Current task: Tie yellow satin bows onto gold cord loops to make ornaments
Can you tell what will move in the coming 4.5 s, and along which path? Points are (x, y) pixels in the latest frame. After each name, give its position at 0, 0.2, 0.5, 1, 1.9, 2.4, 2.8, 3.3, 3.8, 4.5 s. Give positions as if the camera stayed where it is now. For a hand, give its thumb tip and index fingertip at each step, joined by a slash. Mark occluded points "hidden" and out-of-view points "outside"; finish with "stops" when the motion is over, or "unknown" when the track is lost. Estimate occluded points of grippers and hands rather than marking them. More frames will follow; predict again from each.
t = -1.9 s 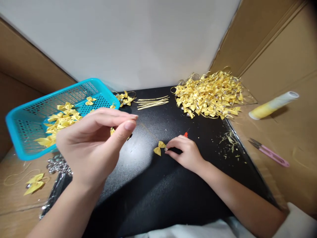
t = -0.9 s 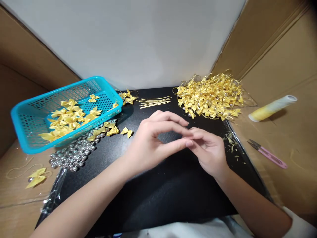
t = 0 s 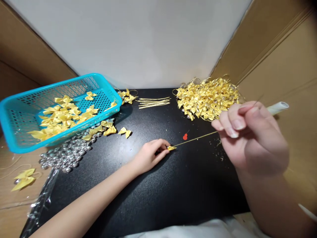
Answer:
yellow satin bow with silver bell: (171, 148) (170, 143) (170, 139) (169, 143) (167, 146) (167, 147) (166, 147) (165, 146) (169, 140) (172, 143)
needle with yellow thread: (198, 138) (197, 136) (189, 143) (177, 139) (174, 138) (174, 138) (174, 139) (174, 139) (177, 141) (182, 145)
left hand: (168, 151)/(170, 149) (169, 145)/(169, 143) (169, 142)/(168, 142) (166, 141)/(168, 142) (169, 150)/(173, 145) (169, 150)/(174, 145) (169, 150)/(174, 147) (168, 148)/(175, 143) (168, 145)/(167, 144) (167, 147)/(170, 147)
right hand: (242, 104)/(240, 123) (238, 110)/(238, 128) (207, 130)/(209, 146) (182, 137)/(183, 146) (172, 148)/(181, 155) (171, 148)/(180, 156) (170, 148)/(176, 156) (169, 146)/(171, 154) (172, 142)/(170, 148) (175, 141)/(172, 139)

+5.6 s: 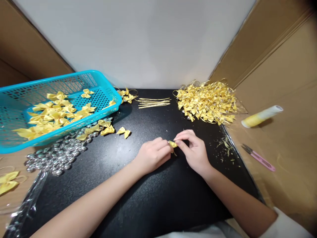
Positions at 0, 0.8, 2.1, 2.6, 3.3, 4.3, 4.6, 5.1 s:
yellow satin bow with silver bell: (173, 145) (169, 141) (165, 147) (171, 159) (178, 175) (172, 172) stops
gold cord loop: hidden hidden hidden hidden hidden (152, 110) (151, 107) (157, 117)
needle with yellow thread: hidden (207, 128) (189, 127) (170, 133) (165, 138) stops
left hand: (170, 149)/(170, 152) (166, 142)/(164, 143) (167, 145)/(164, 146) (176, 173)/(171, 176) (181, 180)/(172, 173) (161, 141)/(160, 144) (159, 139)/(158, 141) (149, 127)/(146, 118)
right hand: (177, 139)/(176, 143) (271, 106)/(271, 110) (214, 107)/(218, 107) (164, 109)/(165, 109) (159, 108)/(159, 106) (162, 104)/(157, 102) (159, 104)/(160, 105) (163, 114)/(165, 118)

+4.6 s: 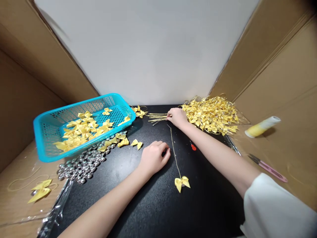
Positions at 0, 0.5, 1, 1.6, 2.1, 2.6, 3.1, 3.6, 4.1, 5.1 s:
gold cord loop: (159, 120) (165, 129) (178, 168) (191, 183) (195, 183) (192, 198) (193, 201) (193, 198) (191, 194) (191, 195)
left hand: (168, 149)/(167, 152) (159, 138)/(157, 130) (174, 162)/(172, 166) (187, 189)/(185, 185) (190, 191)/(190, 185) (185, 189)/(186, 185) (187, 191)/(187, 193) (185, 191)/(186, 190) (185, 191)/(182, 185) (184, 191)/(183, 182)
right hand: (167, 118)/(167, 118) (172, 127)/(173, 130) (182, 170)/(183, 174) (197, 178)/(200, 179) (198, 176)/(202, 179) (192, 185)/(198, 181) (193, 185)/(192, 186) (191, 184)/(191, 185) (190, 185)/(187, 181) (192, 185)/(188, 187)

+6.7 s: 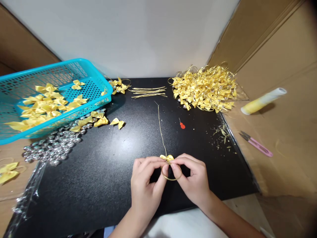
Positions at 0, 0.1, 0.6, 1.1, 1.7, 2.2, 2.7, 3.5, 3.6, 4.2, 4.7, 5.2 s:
yellow satin bow with silver bell: (167, 158) (167, 158) (167, 160) (167, 150) (168, 133) (167, 133) (167, 137) (152, 122) (144, 116) (137, 108) (152, 119) (150, 119)
gold cord loop: (171, 173) (172, 172) (173, 167) (170, 157) (172, 140) (169, 141) (166, 140) (150, 128) (140, 113) (132, 114) (146, 125) (144, 125)
needle with yellow thread: (160, 128) (160, 128) (160, 128) (160, 128) (160, 128) (160, 128) (160, 128) (161, 138) (159, 137) (165, 111) (167, 126) (177, 125)
left hand: (166, 167)/(168, 167) (166, 168)/(168, 168) (160, 161)/(160, 156) (166, 151)/(164, 151) (170, 140)/(166, 139) (168, 138)/(166, 141) (166, 142)/(165, 147) (155, 124)/(151, 129) (148, 117)/(144, 123) (140, 111)/(138, 117) (154, 121)/(151, 130) (153, 121)/(149, 131)
right hand: (174, 164)/(171, 169) (174, 164)/(171, 169) (177, 159)/(173, 165) (174, 151)/(171, 156) (172, 133)/(170, 138) (172, 135)/(170, 139) (172, 138)/(165, 135) (165, 158)/(171, 165) (167, 154)/(171, 163) (191, 120)/(187, 118) (176, 133)/(174, 133) (189, 132)/(194, 131)

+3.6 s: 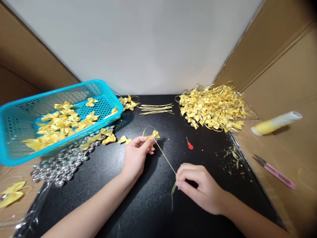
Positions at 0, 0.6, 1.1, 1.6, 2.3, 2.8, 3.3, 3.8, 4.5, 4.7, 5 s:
yellow satin bow with silver bell: (153, 136) (147, 130) (161, 143) (160, 144) (168, 153) (173, 164) (163, 146) (159, 141) (160, 146) (159, 152) (170, 185)
gold cord loop: (149, 133) (141, 135) (155, 148) (154, 150) (160, 159) (163, 170) (153, 150) (152, 145) (150, 148) (148, 151) (155, 177)
needle with yellow thread: (168, 162) (174, 131) (178, 150) (189, 150) (191, 159) (193, 167) (184, 159) (185, 150) (176, 174) (177, 173) (180, 165)
left hand: (156, 138)/(152, 143) (150, 132)/(146, 137) (165, 145)/(159, 153) (163, 146)/(158, 155) (172, 158)/(164, 165) (175, 167)/(168, 171) (165, 147)/(156, 151) (161, 143)/(155, 148) (160, 150)/(155, 148) (160, 156)/(155, 153) (169, 183)/(164, 178)
right hand: (176, 181)/(181, 193) (201, 143)/(196, 139) (185, 157)/(183, 156) (200, 156)/(205, 155) (185, 171)/(167, 167) (213, 141)/(208, 145) (216, 140)/(205, 144) (219, 135)/(211, 133) (201, 152)/(208, 167) (188, 153)/(183, 164) (173, 134)/(168, 136)

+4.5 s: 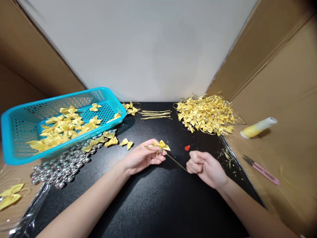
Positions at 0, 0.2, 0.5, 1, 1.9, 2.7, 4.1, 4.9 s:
yellow satin bow with silver bell: (161, 146) (161, 150) (172, 176) (167, 157) (166, 154) (169, 154) (171, 155) (172, 155)
gold cord loop: (152, 147) (151, 150) (158, 171) (158, 155) (161, 156) (162, 155) (167, 159) (168, 159)
needle with yellow thread: (178, 163) (179, 162) (180, 158) (181, 143) (174, 159) (174, 158) hidden hidden
left hand: (162, 148)/(157, 149) (162, 153)/(157, 153) (171, 174)/(166, 173) (168, 158)/(161, 160) (169, 157)/(162, 158) (171, 156)/(165, 155) (175, 157)/(167, 158) (175, 158)/(168, 159)
right hand: (197, 150)/(204, 164) (187, 152)/(182, 163) (172, 136)/(168, 139) (191, 126)/(188, 122) (174, 158)/(175, 163) (175, 157)/(177, 163) (174, 157)/(176, 160) (177, 157)/(178, 162)

